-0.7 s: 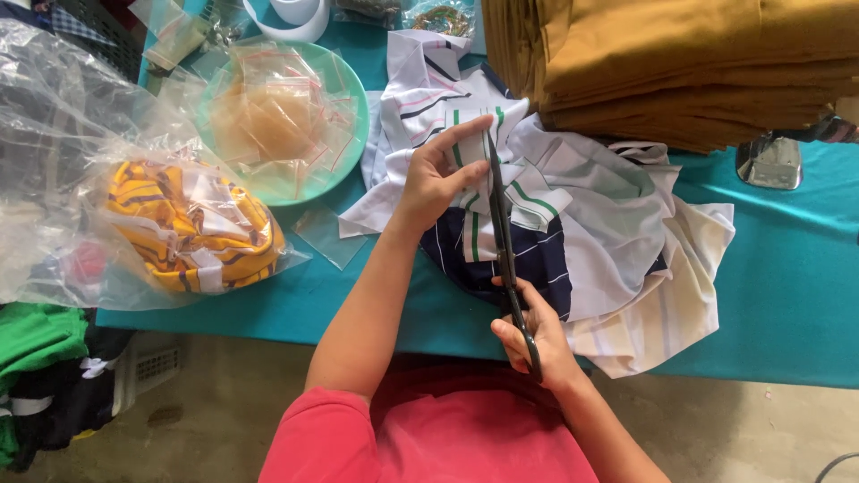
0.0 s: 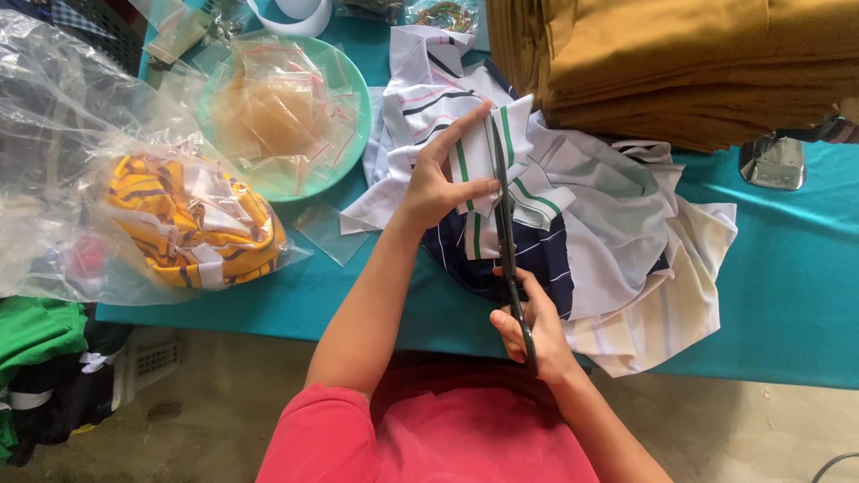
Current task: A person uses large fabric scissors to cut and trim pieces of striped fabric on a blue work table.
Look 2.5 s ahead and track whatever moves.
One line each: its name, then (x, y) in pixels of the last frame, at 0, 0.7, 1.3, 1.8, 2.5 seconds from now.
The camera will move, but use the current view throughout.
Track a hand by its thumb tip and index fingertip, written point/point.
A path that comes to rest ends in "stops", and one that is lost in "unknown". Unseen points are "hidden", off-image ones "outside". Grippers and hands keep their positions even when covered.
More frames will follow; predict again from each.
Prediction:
large black fabric scissors: (506, 244) (505, 247) (506, 244) (503, 243) (571, 246)
white fabric piece with green stripes: (483, 150) (480, 148) (482, 152) (479, 150) (448, 143)
left hand: (500, 184)/(480, 99) (489, 155)/(487, 111) (497, 183)/(478, 97) (498, 188)/(479, 99) (430, 119)/(418, 88)
right hand: (492, 314)/(493, 273) (493, 319)/(492, 278) (496, 318)/(493, 274) (488, 313)/(491, 271) (579, 324)/(585, 240)

